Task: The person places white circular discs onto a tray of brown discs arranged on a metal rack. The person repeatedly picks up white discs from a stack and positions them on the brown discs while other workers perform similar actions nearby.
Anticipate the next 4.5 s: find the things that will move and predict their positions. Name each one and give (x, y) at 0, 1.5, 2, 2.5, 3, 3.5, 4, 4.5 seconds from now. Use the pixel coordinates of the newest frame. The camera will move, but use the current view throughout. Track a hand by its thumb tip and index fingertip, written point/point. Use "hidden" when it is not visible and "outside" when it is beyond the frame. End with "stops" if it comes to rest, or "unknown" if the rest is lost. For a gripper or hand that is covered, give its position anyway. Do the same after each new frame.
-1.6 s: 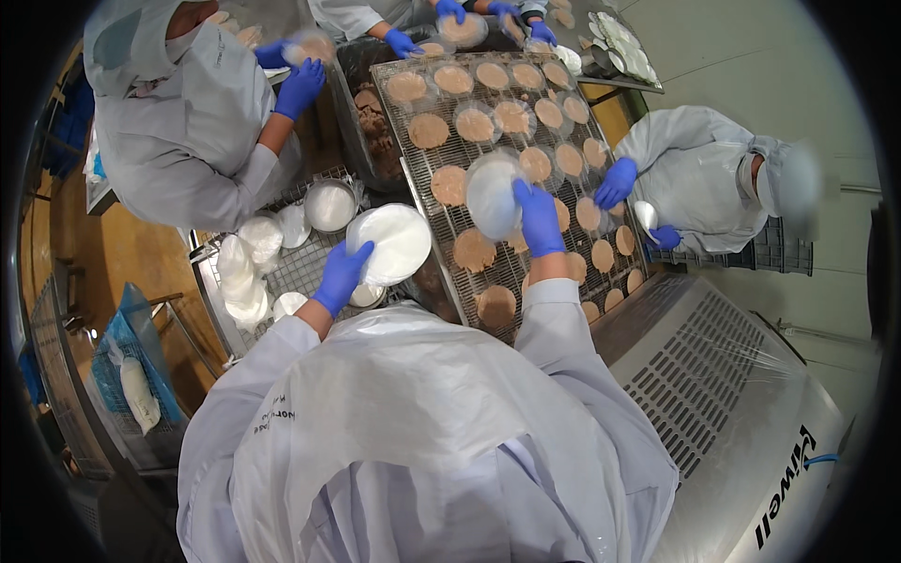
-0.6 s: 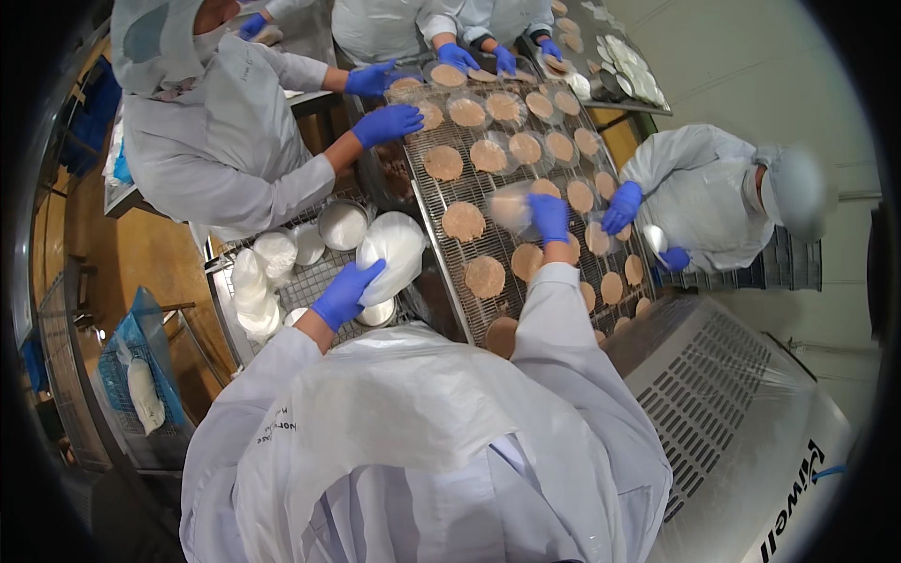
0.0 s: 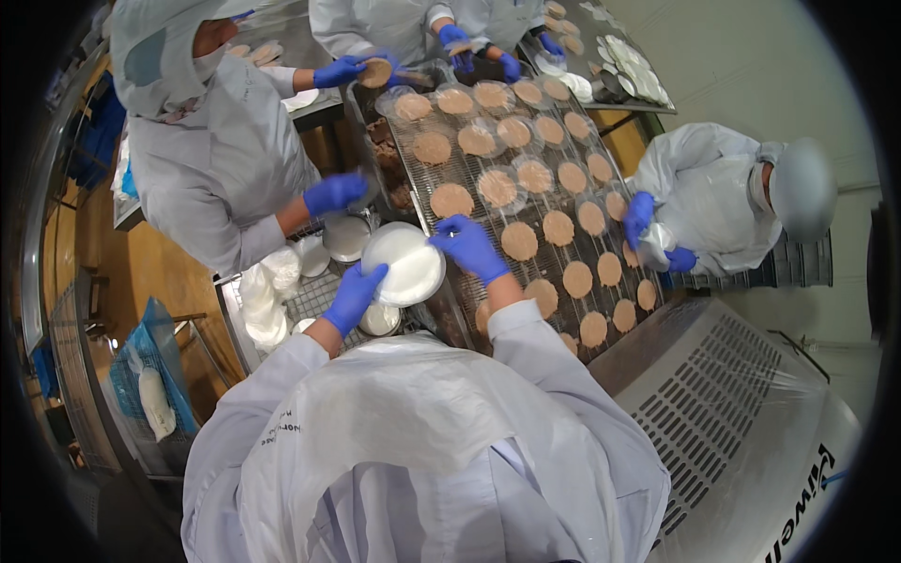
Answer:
stack of white round sheets: (404, 265) (392, 273) (388, 269) (422, 250) (402, 264) (411, 265) (410, 268) (402, 268)
translucent round sheet: hidden (581, 188) (589, 163) stops
translucent round sheet: hidden hidden hidden (479, 227) (521, 209) (530, 185) stops
translucent round sheet: hidden hidden hidden hidden hidden (493, 238) (533, 223) (547, 159)
left hand: (386, 267)/(387, 263) (372, 272)/(372, 270) (372, 268)/(369, 266) (405, 252)/(402, 248) (387, 270)/(385, 262) (395, 265)/(394, 259) (393, 269)/(393, 265) (384, 268)/(383, 263)
right hand: (439, 234)/(442, 226) (539, 201)/(538, 199) (515, 163)/(514, 161) (466, 229)/(464, 224) (526, 211)/(530, 199) (466, 232)/(463, 225) (516, 221)/(522, 207) (481, 228)/(476, 222)

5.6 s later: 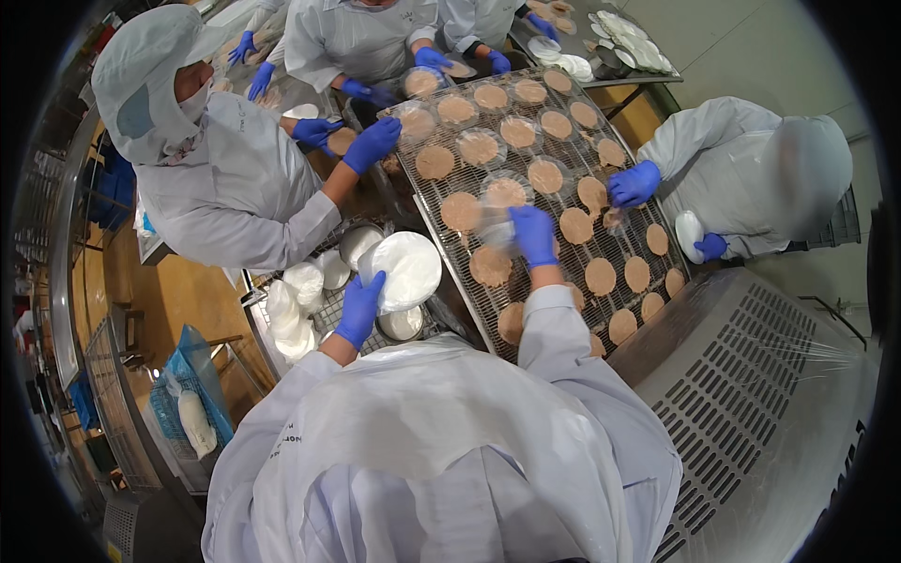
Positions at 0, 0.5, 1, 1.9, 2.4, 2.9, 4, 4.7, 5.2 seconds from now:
stack of white round sheets: (401, 270) (407, 266) (405, 272) (406, 264) (421, 266) (418, 269) (402, 272) (390, 272) (389, 283)
translucent round sheet: (496, 228) (530, 223) (485, 148) (485, 148) (485, 148) (485, 148) hidden hidden hidden
translucent round sheet: hidden hidden (457, 250) (512, 191) stops
translucent round sheet: hidden hidden hidden hidden (436, 209) (431, 218) (461, 116) stops
left hand: (383, 275)/(384, 269) (386, 274)/(389, 272) (384, 277)/(386, 272) (388, 270)/(390, 266) (397, 269)/(399, 265) (401, 274)/(401, 269) (384, 280)/(386, 275) (373, 280)/(374, 277) (374, 290)/(373, 287)
right hand: (516, 217)/(511, 213) (517, 227)/(520, 213) (472, 235)/(471, 228) (436, 250)/(440, 238) (458, 226)/(463, 231) (448, 235)/(452, 228) (583, 195)/(585, 191) (463, 159)/(465, 155) (496, 152)/(496, 151)

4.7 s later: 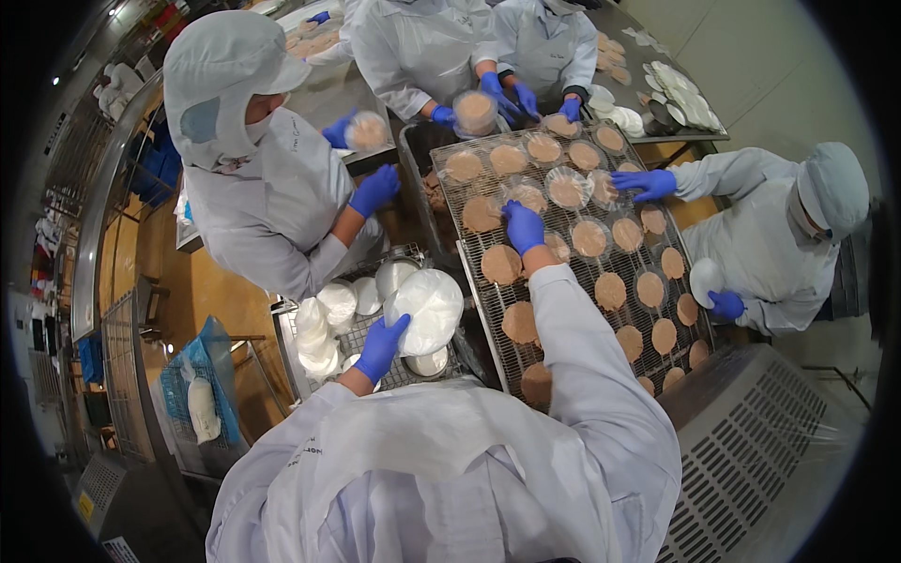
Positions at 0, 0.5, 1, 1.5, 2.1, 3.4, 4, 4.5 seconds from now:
stack of white round sheets: (425, 311) (423, 321) (453, 301) (443, 308) (446, 342) (437, 326) (452, 325) (447, 334)
translucent round sheet: hidden hidden hidden (525, 277) (569, 283) (530, 292) stops
translucent round sheet: hidden hidden hidden hidden hidden (502, 320) (572, 293) (563, 282)
left hand: (408, 317)/(409, 313) (407, 326)/(407, 323) (432, 311)/(433, 302) (423, 312)/(426, 306) (434, 344)/(444, 346) (417, 326)/(417, 319) (433, 330)/(433, 325) (431, 336)/(431, 328)
right hand: (511, 208)/(514, 204) (544, 205)/(544, 203) (588, 256)/(591, 244) (549, 273)/(552, 267) (582, 285)/(583, 276) (515, 298)/(516, 291) (567, 295)/(567, 285) (532, 308)/(534, 299)

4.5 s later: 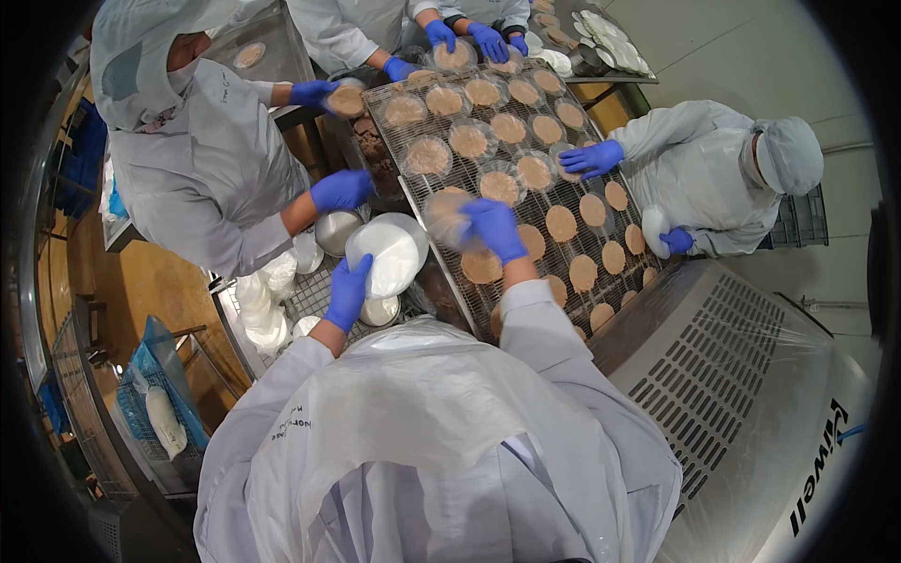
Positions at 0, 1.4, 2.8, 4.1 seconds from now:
stack of white round sheets: (387, 255) (365, 265) (378, 304) (403, 349)
translucent round sheet: (450, 221) (471, 176) (471, 176) hidden
left hand: (370, 258)/(370, 252) (350, 269)/(351, 267) (365, 308)/(364, 301) (393, 356)/(388, 346)
right hand: (470, 215)/(471, 207) (563, 189)/(564, 184) (567, 217)/(569, 210) (541, 243)/(543, 234)

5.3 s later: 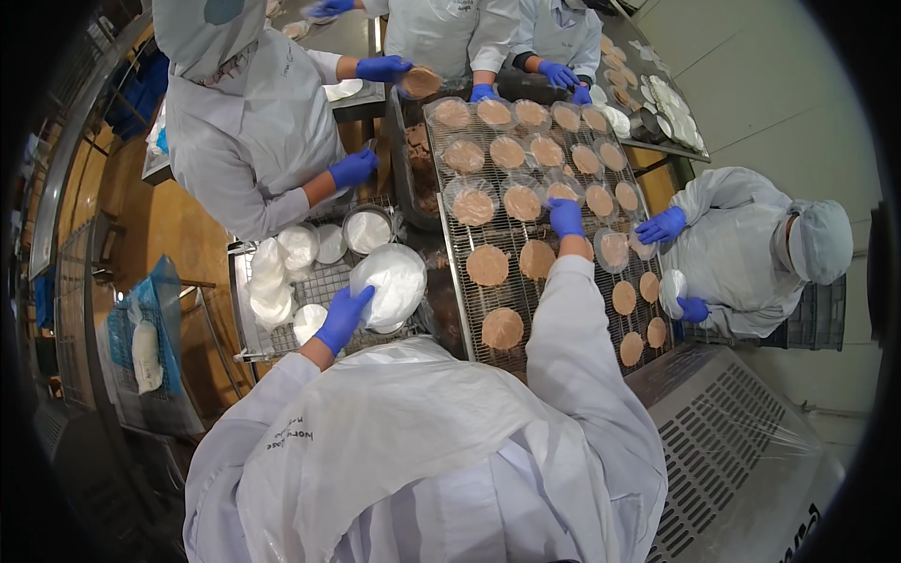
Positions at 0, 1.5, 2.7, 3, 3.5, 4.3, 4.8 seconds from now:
stack of white round sheets: (389, 287) (370, 285) (389, 273) (390, 274) (391, 281) (416, 252) (384, 276)
translucent round sheet: hidden (512, 195) (477, 126) (477, 126) (477, 126) hidden hidden
translucent round sheet: hidden hidden (557, 224) (546, 211) (540, 180) stops
left hand: (372, 288)/(372, 286) (355, 289)/(356, 285) (373, 278)/(374, 276) (375, 278)/(376, 279) (375, 284)/(378, 284) (396, 258)/(398, 252) (368, 276)/(369, 273)
right hand: (555, 205)/(554, 199) (513, 197)/(513, 189) (570, 219)/(569, 217) (548, 215)/(547, 209) (564, 228)/(565, 221) (472, 232)/(470, 225) (571, 225)/(572, 221)

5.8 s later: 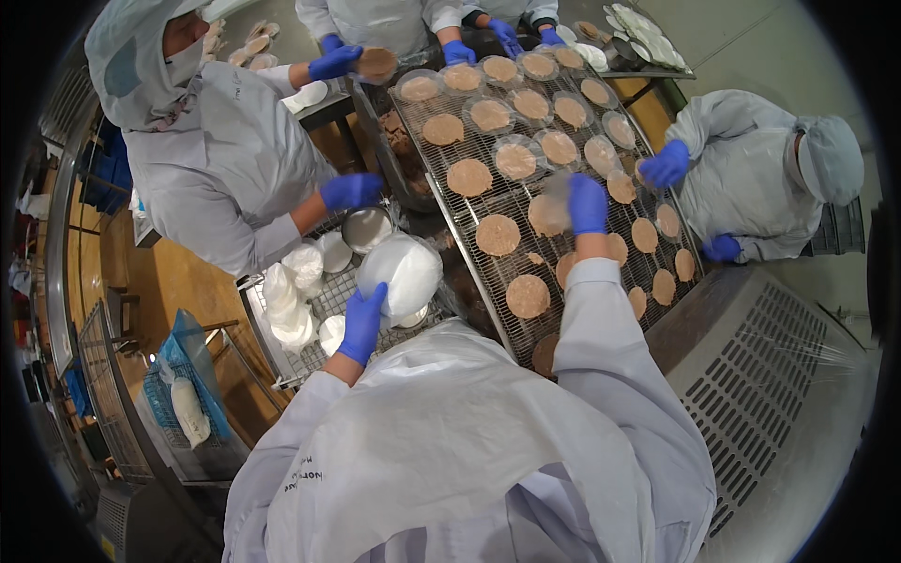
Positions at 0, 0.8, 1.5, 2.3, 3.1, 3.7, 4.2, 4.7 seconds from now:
stack of white round sheets: (400, 276) (408, 267) (410, 251) (395, 283) (397, 287) (394, 285) (382, 275) (393, 257)
translucent round sheet: (558, 204) (570, 170) (570, 170) (570, 170) hidden hidden hidden hidden
translucent round sheet: hidden (417, 269) (585, 224) (585, 224) (585, 224) hidden hidden hidden
translucent round sheet: hidden hidden hidden (590, 194) (561, 168) (539, 139) hidden hidden
translucent round sheet: hidden hidden hidden hidden hidden (574, 199) (546, 165) (546, 165)
left hand: (382, 285)/(383, 282) (392, 274)/(390, 271) (393, 259)/(396, 257) (375, 297)/(380, 295) (378, 303)/(382, 295) (376, 301)/(381, 297) (366, 290)/(371, 286) (374, 273)/(376, 270)
right hand: (566, 184)/(568, 182) (432, 243)/(432, 231) (420, 238)/(429, 222) (586, 200)/(589, 190) (575, 178)/(570, 168) (548, 188)/(547, 179) (500, 168)/(499, 165) (473, 206)/(464, 204)

